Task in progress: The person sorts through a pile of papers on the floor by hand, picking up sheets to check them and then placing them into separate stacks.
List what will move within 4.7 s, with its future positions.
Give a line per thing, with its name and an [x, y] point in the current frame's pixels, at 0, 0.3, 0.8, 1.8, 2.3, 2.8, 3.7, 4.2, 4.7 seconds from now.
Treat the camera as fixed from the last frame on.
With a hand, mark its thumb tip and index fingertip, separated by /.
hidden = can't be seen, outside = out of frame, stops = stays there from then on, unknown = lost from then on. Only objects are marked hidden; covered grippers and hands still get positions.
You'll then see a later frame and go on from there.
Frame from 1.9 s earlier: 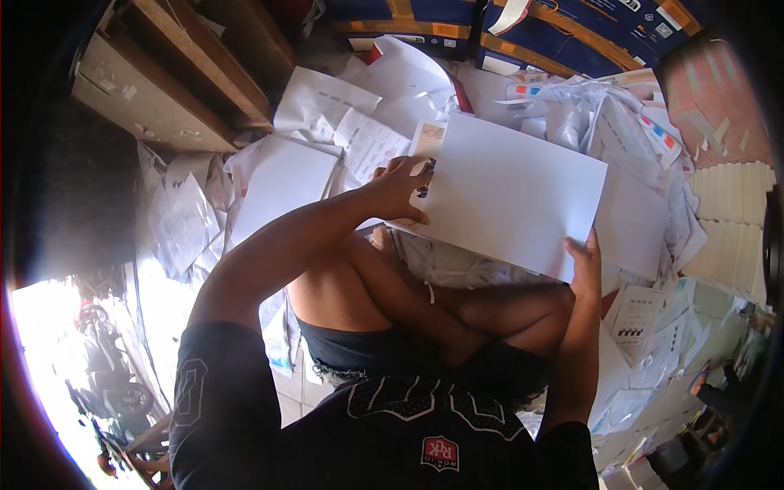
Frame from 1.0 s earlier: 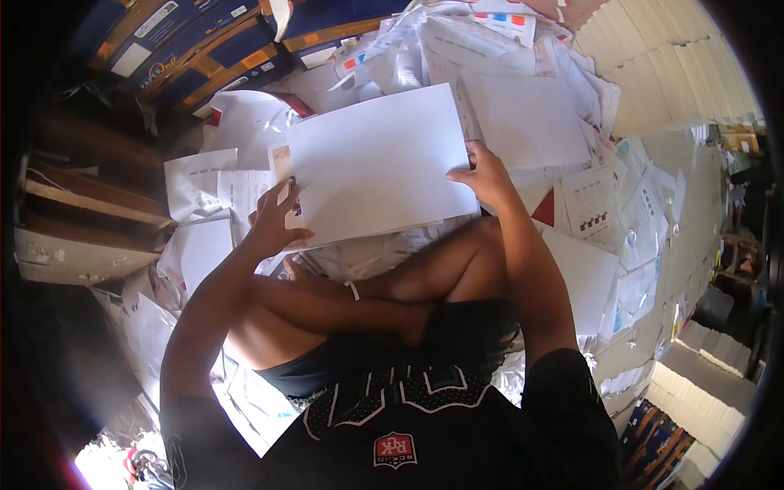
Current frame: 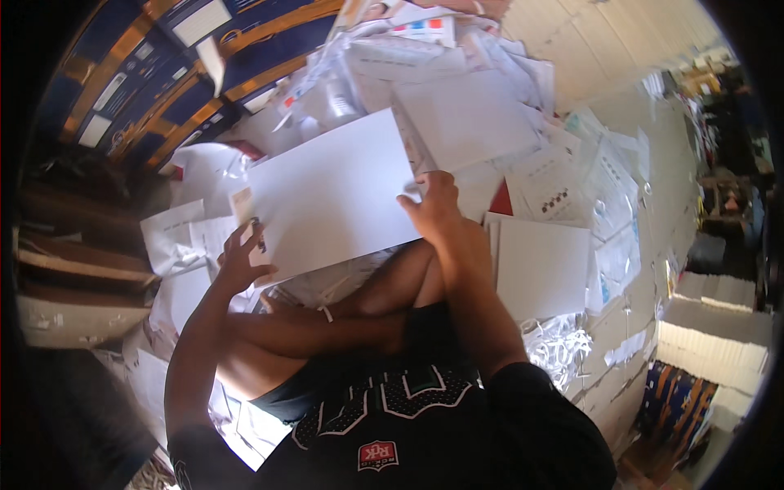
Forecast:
white-covered booklet: [333, 196] [347, 195] [566, 232] [558, 269] stops
left hand: [275, 268]/[262, 221] [280, 262]/[270, 215] [176, 330]/[157, 322] [198, 372]/[195, 366] [530, 303]/[529, 271] [399, 230]/[400, 202] [358, 222]/[349, 175] [268, 248]/[250, 216] [158, 321]/[149, 310]
right hand: [399, 200]/[421, 170] [414, 194]/[448, 174] [601, 278]/[597, 267] [497, 277]/[493, 266] [574, 279]/[563, 264] [570, 341]/[569, 332] [694, 308]/[690, 299] [553, 220]/[559, 209] [477, 150]/[479, 157]

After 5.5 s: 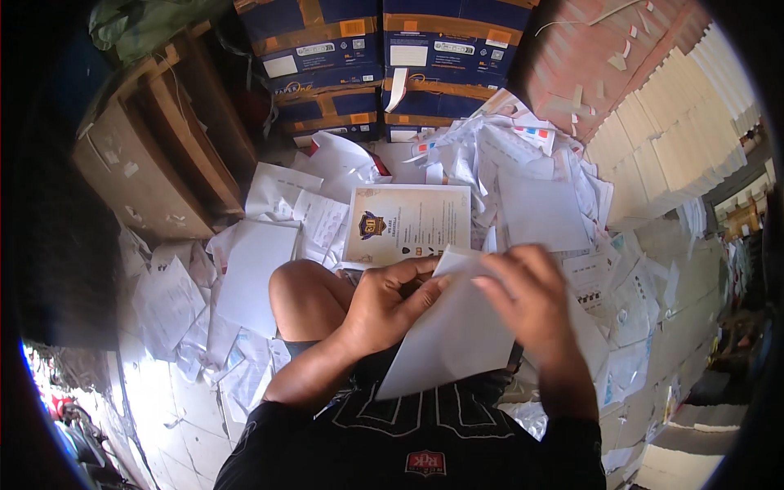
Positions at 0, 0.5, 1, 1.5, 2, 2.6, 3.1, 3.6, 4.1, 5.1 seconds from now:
blank white sheet: [453, 328] [462, 344] [405, 257] [448, 174] [411, 196] [411, 222] [412, 222] [413, 223] [411, 225] [409, 238]
left hand: [438, 284]/[446, 268] [420, 297]/[429, 275] [317, 181]/[322, 175] [337, 208]/[351, 185] [355, 204]/[358, 203] [358, 230]/[362, 229] [360, 231]/[364, 228] [362, 231]/[365, 229] [362, 239]/[357, 233] [298, 248]/[271, 236]
right hand: [483, 280]/[493, 251] [445, 280]/[457, 263] [523, 455]/[525, 451] [535, 232]/[534, 213] [484, 242]/[482, 235] [473, 264]/[471, 249] [473, 264]/[472, 250] [473, 264]/[472, 250] [462, 271]/[475, 247] [432, 277]/[422, 257]

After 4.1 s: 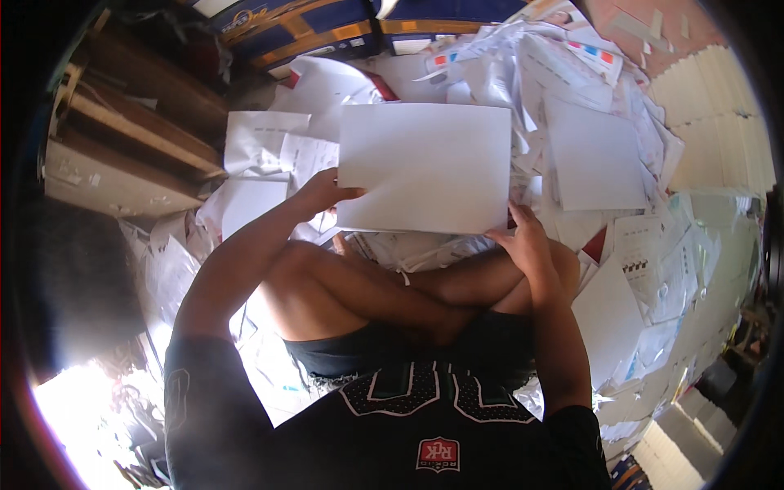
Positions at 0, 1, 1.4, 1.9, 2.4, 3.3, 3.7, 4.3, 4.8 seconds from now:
blank white sheet: [424, 168] [423, 188] hidden hidden hidden hidden hidden hidden hidden
printed booklet with crest and logos: hidden hidden [465, 136] [468, 175] [468, 175] [468, 175] [468, 175] [468, 175] hidden
blank white sheet: [251, 211] [254, 241] [239, 247] [300, 300] [517, 407] [471, 430] [499, 413] [479, 221] [436, 174]
left hand: [361, 192]/[356, 179] [291, 204]/[259, 193] [261, 237]/[260, 234] [156, 208]/[213, 132] [473, 334]/[501, 286] [470, 345]/[501, 300] [454, 343]/[475, 281] [306, 196]/[308, 182] [325, 266]/[345, 263]
right hand: [491, 228]/[508, 196] [452, 238]/[439, 213] [467, 204]/[480, 190] [367, 219]/[387, 96] [538, 305]/[558, 269] [522, 317]/[536, 300] [521, 331]/[549, 310] [549, 394]/[557, 372] [546, 200]/[540, 181]

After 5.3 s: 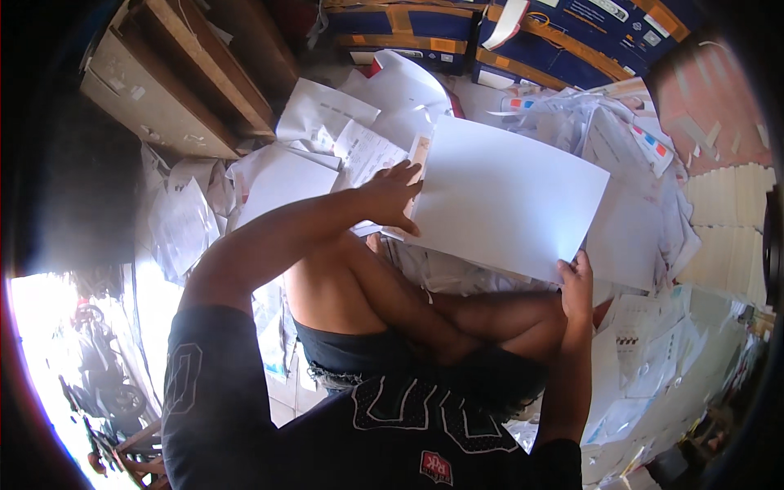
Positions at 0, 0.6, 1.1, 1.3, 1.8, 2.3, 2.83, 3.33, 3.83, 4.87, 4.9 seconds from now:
blank white sheet: [508, 196] [499, 201] [498, 199] [500, 203] [489, 199] [488, 201] [484, 191] [629, 380] hidden hidden hidden
left hand: [414, 233]/[425, 179] [405, 232]/[423, 176] [404, 232]/[421, 178] [407, 229]/[418, 169] [393, 229]/[410, 169] [391, 229]/[407, 171] [387, 216]/[407, 162] [220, 167]/[212, 138] [130, 248]/[121, 207] [377, 162]/[382, 140] [402, 171]/[409, 153]
right hand: [560, 260]/[563, 246] [556, 256]/[557, 245] [554, 256]/[556, 244] [556, 257]/[560, 241] [545, 253]/[555, 241] [546, 258]/[556, 242] [542, 248]/[555, 237] [599, 428]/[613, 419] [581, 399]/[593, 401] [617, 248]/[619, 253] [601, 241]/[600, 250]

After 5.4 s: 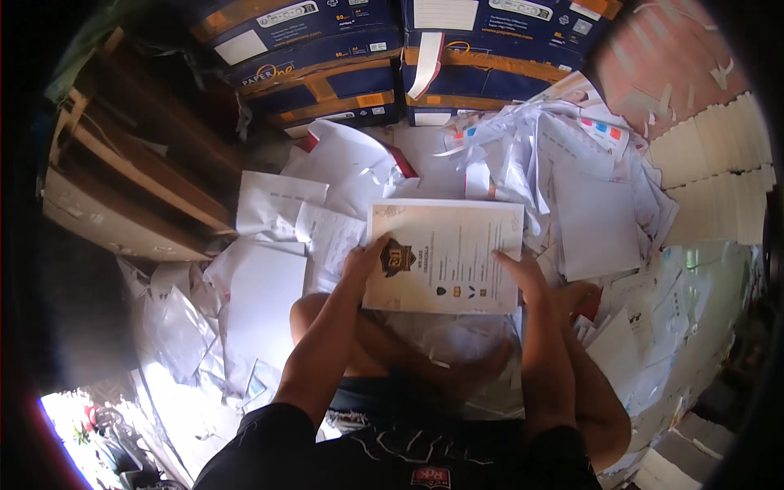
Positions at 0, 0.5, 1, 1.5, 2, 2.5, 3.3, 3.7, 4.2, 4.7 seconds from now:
thick stack of printed sheets: [443, 257] [446, 272] [491, 205] [463, 181] [426, 211] [417, 214] stops
blank white sheet: [597, 224] [597, 224] [597, 224] [597, 224] [597, 224] [594, 230] [441, 362] [426, 356] [434, 369] [438, 370]
left hand: [387, 234]/[384, 245] [375, 247]/[368, 252] [418, 226]/[400, 192] [397, 202]/[391, 172] [345, 186]/[358, 200] [310, 177]/[306, 193] [416, 341]/[418, 305] [408, 337]/[413, 313] [418, 347]/[426, 327] [428, 349]/[423, 324]
right hand: [497, 249]/[499, 247] [502, 268]/[514, 254] [581, 251]/[598, 228] [524, 200]/[542, 164] [486, 182]/[499, 185] [615, 244]/[618, 258] [461, 311]/[461, 280] [426, 319]/[432, 304] [436, 335]/[443, 317] [453, 309]/[447, 298]

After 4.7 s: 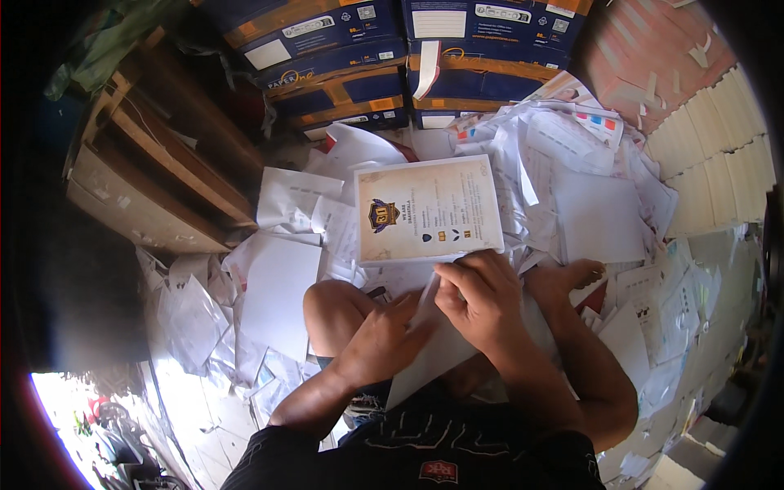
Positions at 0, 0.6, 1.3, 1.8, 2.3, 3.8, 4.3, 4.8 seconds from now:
blank white sheet: [441, 343] [409, 343] [414, 356] [405, 360] [391, 219] [448, 193] [447, 191] [427, 198]
left hand: [431, 319]/[427, 297] [374, 302]/[379, 292] [411, 317]/[416, 287] [423, 309]/[410, 260] [304, 327]/[316, 327] [361, 226]/[360, 217] [361, 225]/[361, 216] [369, 237]/[354, 214]
right hand: [452, 274]/[445, 260] [411, 229]/[409, 207] [422, 254]/[429, 233] [502, 263]/[490, 246] [610, 217]/[549, 211] [497, 235]/[498, 214] stops

